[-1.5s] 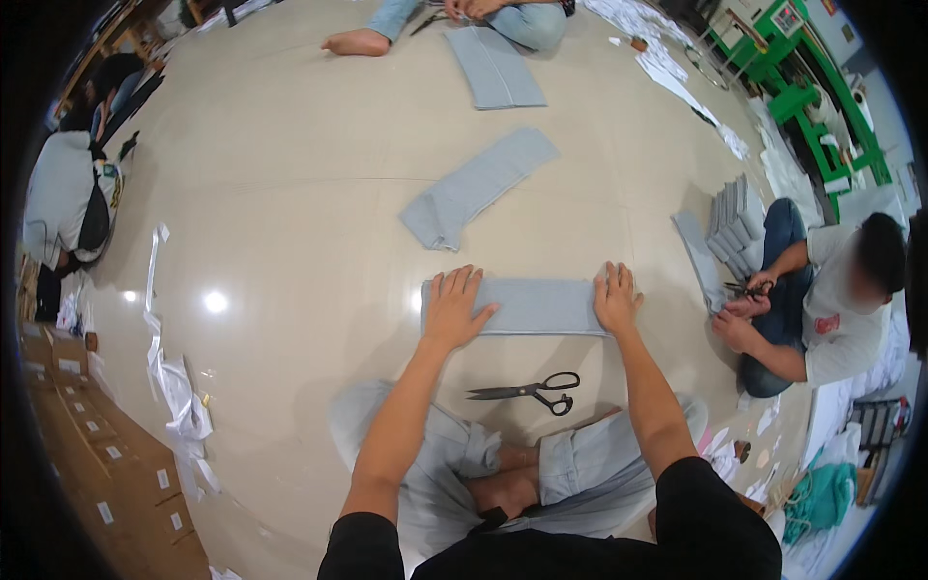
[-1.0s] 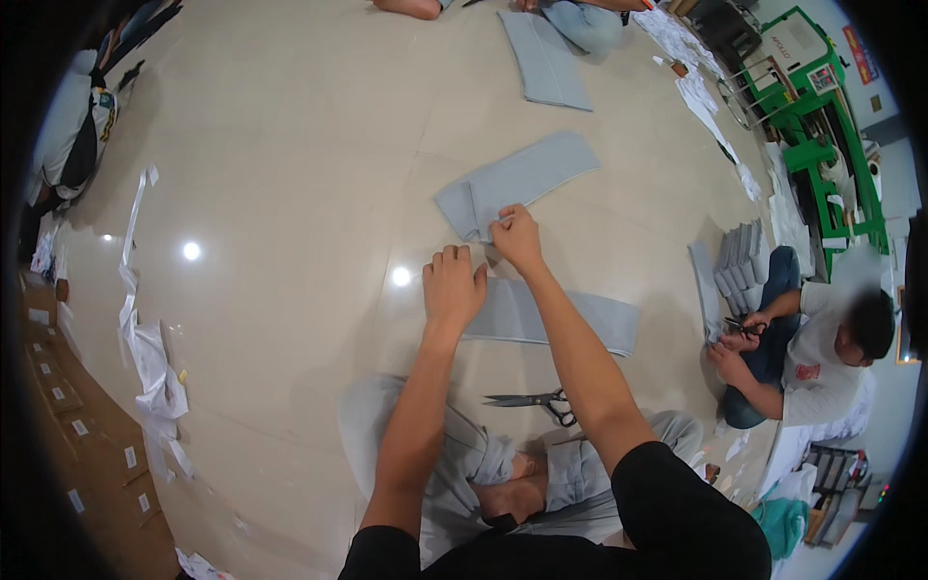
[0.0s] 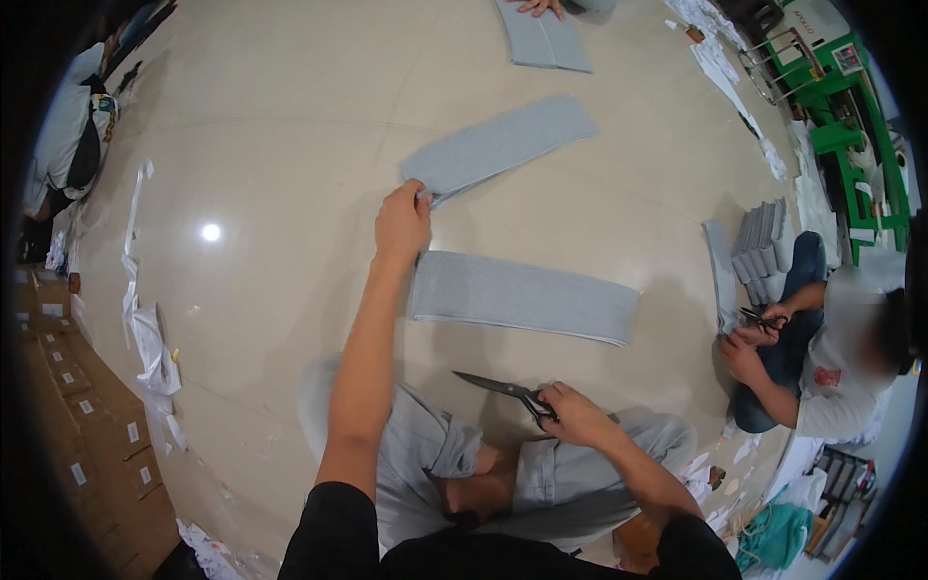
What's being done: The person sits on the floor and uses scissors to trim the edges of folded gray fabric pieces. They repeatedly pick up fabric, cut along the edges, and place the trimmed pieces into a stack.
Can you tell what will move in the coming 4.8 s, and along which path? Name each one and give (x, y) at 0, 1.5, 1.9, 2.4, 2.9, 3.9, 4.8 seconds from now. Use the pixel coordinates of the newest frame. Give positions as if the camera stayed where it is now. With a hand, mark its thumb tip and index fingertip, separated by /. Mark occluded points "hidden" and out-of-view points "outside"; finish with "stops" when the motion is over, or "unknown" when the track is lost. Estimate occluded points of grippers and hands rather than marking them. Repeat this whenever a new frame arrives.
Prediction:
black tailor scissors: (519, 393) (481, 236) (580, 303) (499, 381) (488, 379) stops
single gray fabric strip: (497, 145) (492, 141) (509, 141) (546, 133) (464, 78) (380, 502) (376, 482)
left hand: (428, 199)/(420, 191) (390, 189)/(392, 183) (446, 207)/(440, 193) (414, 133)/(410, 127) outside (428, 478)/(400, 456) (457, 463)/(428, 429)
right hand: (545, 418)/(544, 400) (499, 245)/(506, 262) (591, 330)/(593, 337) (515, 404)/(522, 387) (496, 357)/(499, 326) (449, 456)/(451, 450) (493, 407)/(495, 410)

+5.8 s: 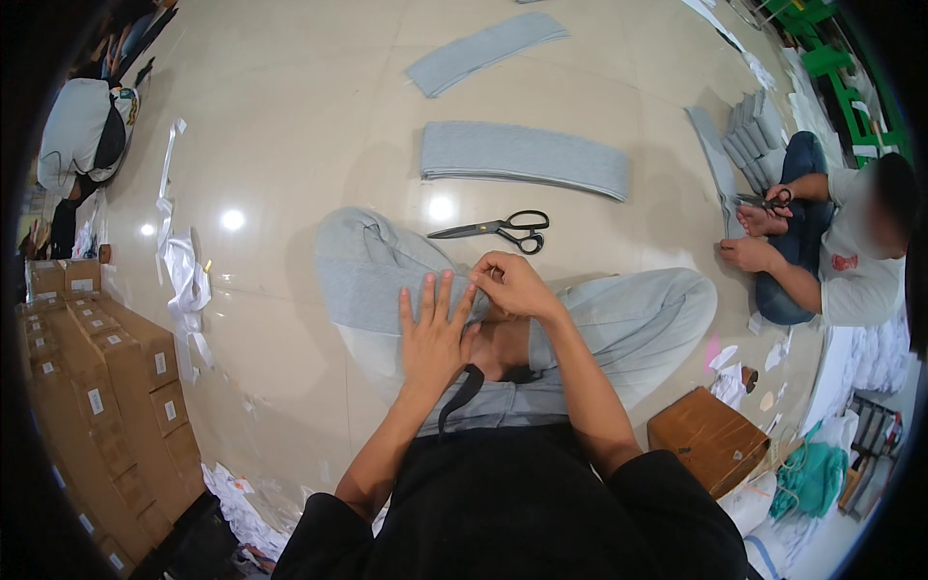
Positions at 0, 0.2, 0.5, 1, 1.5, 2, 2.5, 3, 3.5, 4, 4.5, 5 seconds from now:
single gray fabric strip: (380, 296) (379, 296) (381, 297) (379, 297) (380, 297) (379, 296) (378, 296) (378, 297) (381, 293) (397, 291) (414, 288) (435, 284)
right hand: (472, 276)/(479, 281) (475, 275)/(480, 276) (495, 254)/(502, 263) (479, 278)/(480, 274) (493, 260)/(500, 263) (511, 239)/(517, 245) (486, 257)/(489, 259) (477, 265)/(482, 263) (509, 243)/(510, 250) (487, 240)/(488, 242) (504, 226)/(501, 231) (469, 282)/(471, 273)

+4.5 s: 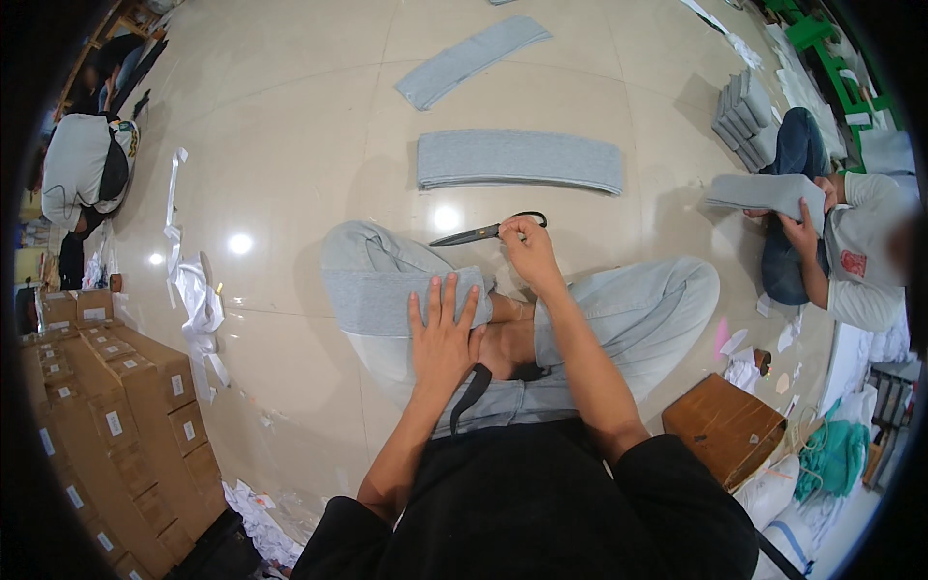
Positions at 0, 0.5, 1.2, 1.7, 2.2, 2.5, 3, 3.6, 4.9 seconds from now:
single gray fabric strip: (419, 295) (437, 290) (445, 315) (424, 354) (424, 359) (427, 350) (531, 244) (525, 160) (479, 159)
right hand: (503, 229)/(500, 234) (470, 285)/(472, 277) (462, 328)/(461, 315) (464, 338)/(456, 336) (482, 322)/(471, 320) (467, 345)/(463, 334) (655, 176)/(650, 179) (614, 153)/(617, 156) (579, 119)/(583, 119)

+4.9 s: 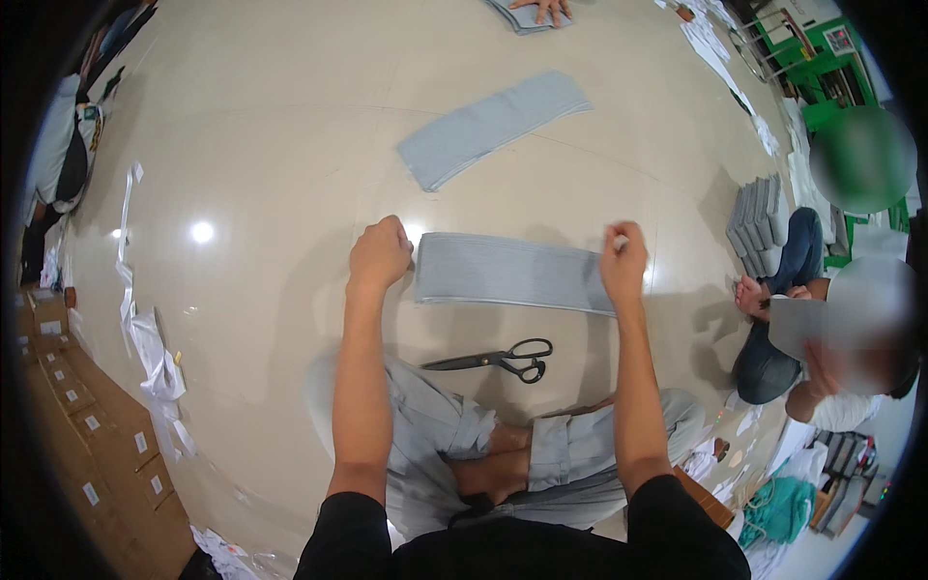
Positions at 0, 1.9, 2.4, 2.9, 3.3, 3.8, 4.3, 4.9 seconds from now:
black tailor scissors: (496, 358) (476, 217) (494, 217) (514, 240) (497, 229) (487, 218) (471, 216) (515, 227)
left hand: (406, 242)/(399, 241) (367, 167)/(365, 176) (362, 178)/(349, 156) (433, 194)/(426, 186) (415, 180)/(413, 179) (412, 171)/(409, 177) (412, 170)/(408, 178) (419, 187)/(409, 171)
right hand: (610, 232)/(613, 231) (505, 221)/(505, 256) (490, 240)/(511, 252) (515, 275)/(542, 277) (503, 270)/(535, 268) (499, 217)/(517, 246) (482, 214)/(499, 242) (526, 233)/(544, 253)

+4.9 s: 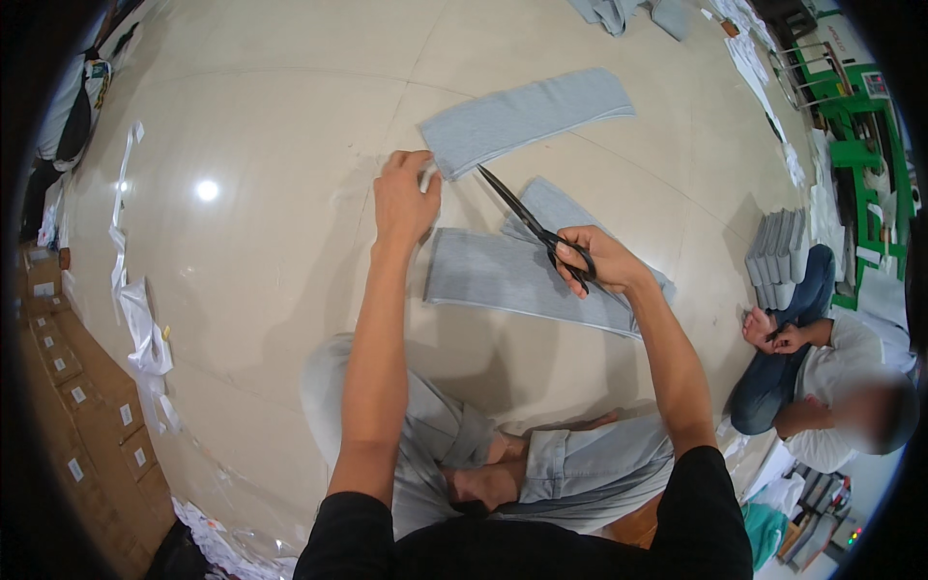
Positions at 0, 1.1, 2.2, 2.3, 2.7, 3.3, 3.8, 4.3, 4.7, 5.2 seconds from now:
black tailor scissors: (541, 233) (526, 204) (536, 190) (541, 189) (546, 199) (660, 212) (689, 269) stops
thin pile of gray fabric strips: (525, 113) (527, 113) (505, 120) (520, 117) (520, 117) (520, 117) (532, 114) (525, 111) (469, 103) (373, 137)
folded bundle of gray fabric: (573, 217) (573, 217) (573, 217) (573, 217) (573, 217) (573, 217) (638, 258) (662, 228) (665, 228) (656, 229)
left hand: (439, 175)/(430, 155) (440, 164)/(436, 164) (426, 146)/(414, 155) (416, 144)/(405, 153) (420, 169)/(419, 152) (379, 168)/(366, 147) (430, 132)/(412, 116) (425, 127)/(413, 118) (384, 93)/(380, 85) (278, 196)/(271, 191)
right hand: (552, 242)/(567, 264) (535, 257)/(567, 231) (533, 225)/(550, 205) (537, 225)/(556, 205) (554, 234)/(572, 216) (642, 244)/(664, 241) (617, 268)/(629, 256) (684, 214)/(691, 204) (558, 107)/(554, 85) (637, 279)/(651, 265)

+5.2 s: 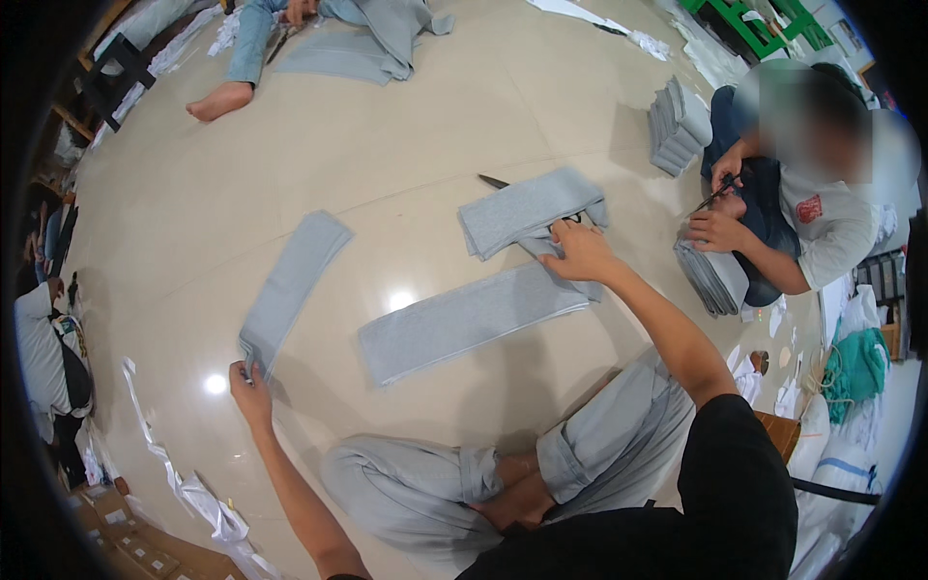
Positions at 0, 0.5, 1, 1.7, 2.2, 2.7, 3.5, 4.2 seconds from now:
thin pile of gray fabric strips: (290, 287) (285, 332) stops
folded bundle of gray fabric: (534, 207) (529, 207) (527, 209) (561, 152) (555, 90) (457, 166) outside (446, 509)
left hand: (251, 368)/(245, 367) (360, 262)/(335, 242) (466, 228)/(447, 208) (569, 112)/(554, 96) outside unknown
right hand: (545, 259)/(552, 238) (598, 193)/(602, 184) (593, 252)/(598, 238) (594, 186)/(600, 151) (569, 205)/(576, 107) (557, 325)/(534, 289) (572, 506)/(520, 445) (513, 466)/(509, 450)

